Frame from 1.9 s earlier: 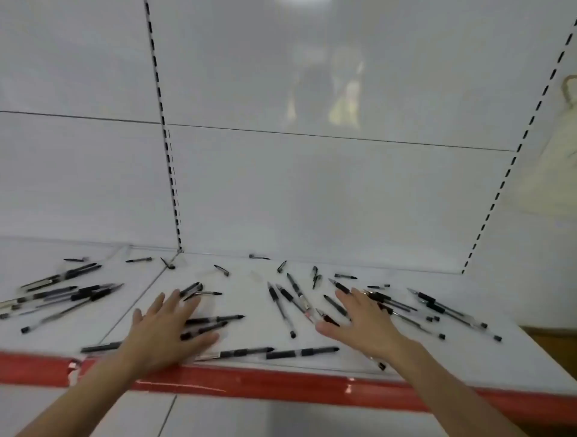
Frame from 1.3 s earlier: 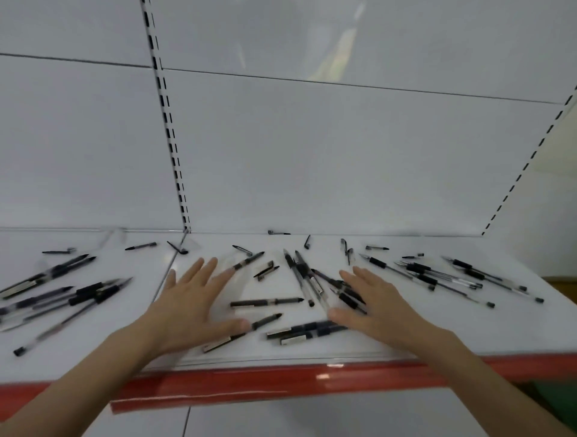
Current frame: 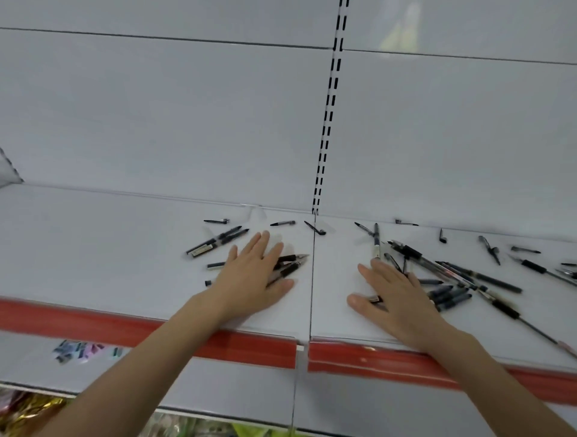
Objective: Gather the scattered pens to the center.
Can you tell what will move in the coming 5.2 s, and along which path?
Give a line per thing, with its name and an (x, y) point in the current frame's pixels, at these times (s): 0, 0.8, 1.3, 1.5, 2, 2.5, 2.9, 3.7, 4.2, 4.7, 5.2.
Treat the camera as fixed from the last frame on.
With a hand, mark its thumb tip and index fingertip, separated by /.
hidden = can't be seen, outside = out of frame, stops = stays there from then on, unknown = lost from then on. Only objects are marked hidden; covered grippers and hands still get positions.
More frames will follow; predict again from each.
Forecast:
pile of black pens and caps: (428, 279) (416, 281) (356, 269) (355, 267) (373, 268) (369, 265) (369, 267) (395, 273) (432, 274) (466, 285) (507, 286)
left hand: (298, 280)/(280, 237) (292, 268)/(267, 232) (269, 230)/(253, 213) (306, 238)/(295, 214) (365, 277)/(351, 236) (300, 222)/(277, 209) (327, 220)/(311, 203) (388, 289)/(376, 235) (442, 292)/(404, 237) (518, 320)/(451, 253) (565, 327)/(499, 261)
right hand: (344, 295)/(354, 261) (332, 290)/(340, 257) (331, 289)/(341, 251) (330, 281)/(343, 249) (378, 282)/(396, 248) (380, 280)/(397, 252) (379, 280)/(395, 250) (417, 275)/(442, 254) (515, 306)/(517, 302) (559, 279)/(571, 260) outside/(576, 271)

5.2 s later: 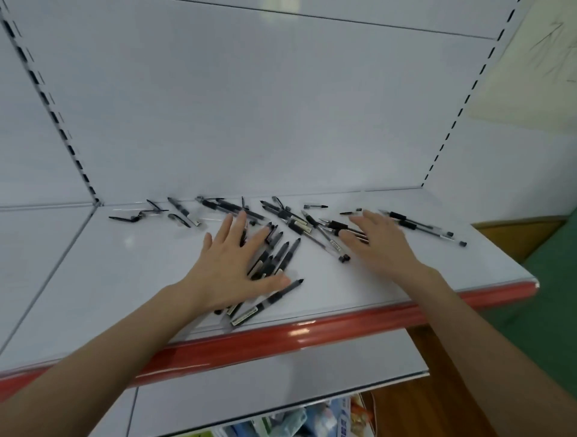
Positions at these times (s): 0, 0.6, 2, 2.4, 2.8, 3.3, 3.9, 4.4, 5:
pile of black pens and caps: (275, 248) (305, 246) (292, 235) (290, 234) (285, 233) (291, 241) stops
left hand: (288, 280)/(267, 225) (331, 255)/(296, 218) (245, 224)/(208, 205) (176, 217)/(153, 199) (256, 229)/(242, 203) (250, 199)/(237, 192) (263, 193)/(248, 191) (266, 199)/(259, 196) (252, 196)/(240, 210)
right hand: (336, 229)/(345, 219) (394, 226)/(405, 209) (282, 249)/(295, 212) (288, 241)/(299, 207) (273, 238)/(294, 207) (326, 193)/(332, 187) (321, 188)/(314, 189) (295, 186)/(291, 197) (283, 182)/(287, 196)

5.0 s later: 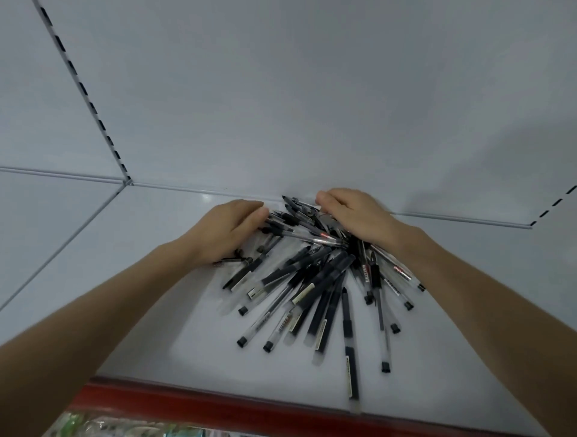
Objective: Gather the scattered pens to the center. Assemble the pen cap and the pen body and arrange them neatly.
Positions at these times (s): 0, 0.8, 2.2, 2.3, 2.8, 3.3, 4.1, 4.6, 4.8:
pile of black pens and caps: (314, 268) (351, 281) (357, 289) stops
clear pen with black grip: hidden (381, 217) (420, 272) (427, 275) (444, 257) (427, 247) (380, 261) (199, 264) (168, 264)
clear pen cap with black clip: hidden hidden (310, 261) (310, 261) (309, 256) (321, 199) (321, 225) (216, 209) (189, 219)
left hand: (269, 208)/(261, 217) (360, 268)/(330, 220) (305, 290)/(300, 248) (300, 276)/(296, 252) (309, 252)/(303, 250) (318, 214)/(322, 202) (332, 226)/(343, 225) (224, 206)/(226, 204) (202, 216)/(199, 207)
right hand: (319, 192)/(323, 208) (356, 229)/(350, 223) (419, 270)/(399, 255) (421, 277)/(408, 268) (427, 256)/(418, 248) (407, 245)/(380, 223) (357, 256)/(351, 265) (341, 254)/(337, 254) (329, 260)/(331, 259)

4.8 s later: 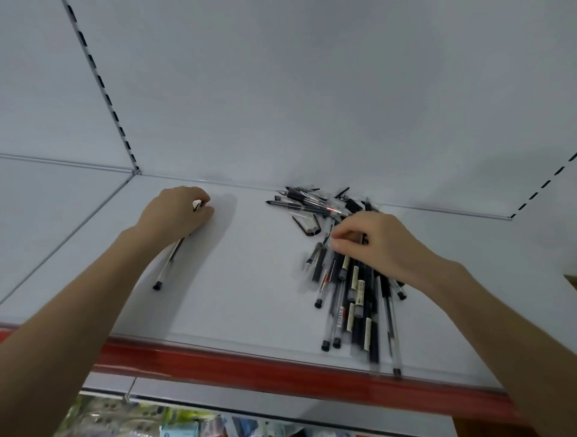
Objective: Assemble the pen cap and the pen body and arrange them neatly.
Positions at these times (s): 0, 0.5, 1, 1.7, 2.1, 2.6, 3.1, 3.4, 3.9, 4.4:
dark gray barrel pen: (320, 263) (320, 263) (320, 263) (306, 261) (290, 220) (294, 218) (352, 202) (384, 216) (395, 204) (394, 191)
frosted translucent pen cap: hidden hidden hidden hidden hidden hidden hidden hidden (465, 189) (443, 173)
clear pen with black grip: hidden hidden (398, 213) (496, 244) (496, 244) (496, 244) (496, 244) (552, 242) hidden hidden
left hand: (209, 202)/(206, 195) (276, 229)/(274, 222) (329, 241)/(308, 242) (313, 249)/(301, 251) (292, 211)/(292, 213) (295, 208)/(294, 208) (345, 208)/(347, 208) (374, 220)/(374, 219) (384, 211)/(384, 208) (381, 207)/(378, 199)
right hand: (328, 241)/(330, 240) (324, 253)/(317, 240) (361, 243)/(352, 239) (362, 244)/(356, 242) (329, 221)/(325, 217) (318, 233)/(316, 227) (515, 204)/(511, 210) (500, 236)/(498, 243) (463, 189)/(458, 183) (441, 167)/(427, 158)

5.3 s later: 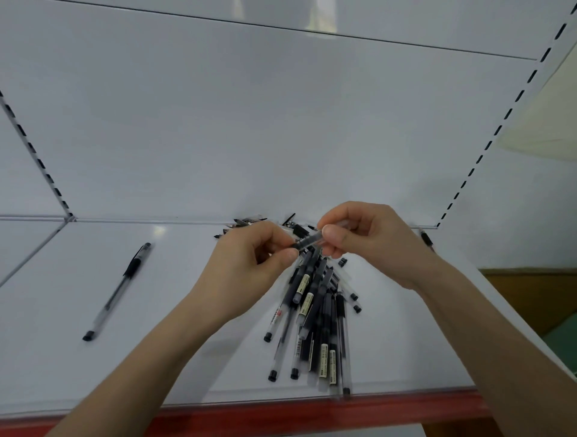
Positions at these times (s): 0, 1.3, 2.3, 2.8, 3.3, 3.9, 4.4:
dark gray barrel pen: (293, 247) hidden hidden (130, 296) stops
frosted translucent pen cap: (328, 232) hidden hidden hidden hidden (161, 261) (161, 261)
clear pen with black grip: hidden (248, 252) (125, 267) (166, 261) (195, 262) (131, 307) (136, 312)
clear pen cap with black clip: (230, 288) (230, 288) (260, 203) (282, 205) (265, 220) (181, 271) (171, 269)
left hand: (295, 249)/(296, 251) (181, 263)/(183, 261) (201, 246)/(209, 249) (225, 246)/(232, 250) (238, 248)/(250, 252) (154, 289)/(151, 293) (203, 294)/(202, 290)
right hand: (318, 230)/(316, 228) (276, 246)/(268, 246) (270, 191)/(257, 186) (289, 192)/(285, 182) (270, 207)/(259, 201) (245, 278)/(238, 278) (239, 253)/(248, 248)

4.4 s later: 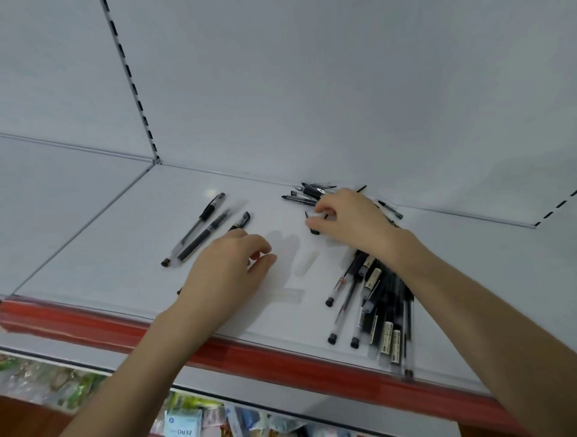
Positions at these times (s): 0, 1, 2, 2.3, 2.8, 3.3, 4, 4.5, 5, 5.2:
clear pen with black grip: (341, 283) (316, 251) (333, 226) (330, 225) (336, 225) (301, 227) (225, 245) (238, 255) stops
clear pen cap with black clip: hidden (416, 217) (387, 192) (392, 184) (380, 194) (347, 203) (259, 220) (264, 221) stops
clear pen cap with black clip: (311, 225) (311, 225) (311, 225) (311, 225) (311, 225) (311, 225) (316, 225) (409, 225) (419, 238) (427, 239)
left hand: (272, 249)/(270, 245) (309, 241)/(308, 245) (324, 233)/(328, 246) (322, 232)/(328, 244) (331, 230)/(334, 243) (293, 228)/(293, 239) (220, 244)/(210, 239) (357, 258)/(344, 245) (360, 254)/(347, 246) (384, 254)/(368, 254)
right hand: (308, 216)/(315, 213) (429, 217)/(421, 212) (406, 181)/(401, 173) (412, 175)/(407, 166) (396, 182)/(388, 178) (354, 197)/(345, 193) (323, 223)/(324, 223) (408, 221)/(407, 220) (425, 234)/(422, 233) (431, 235)/(427, 234)

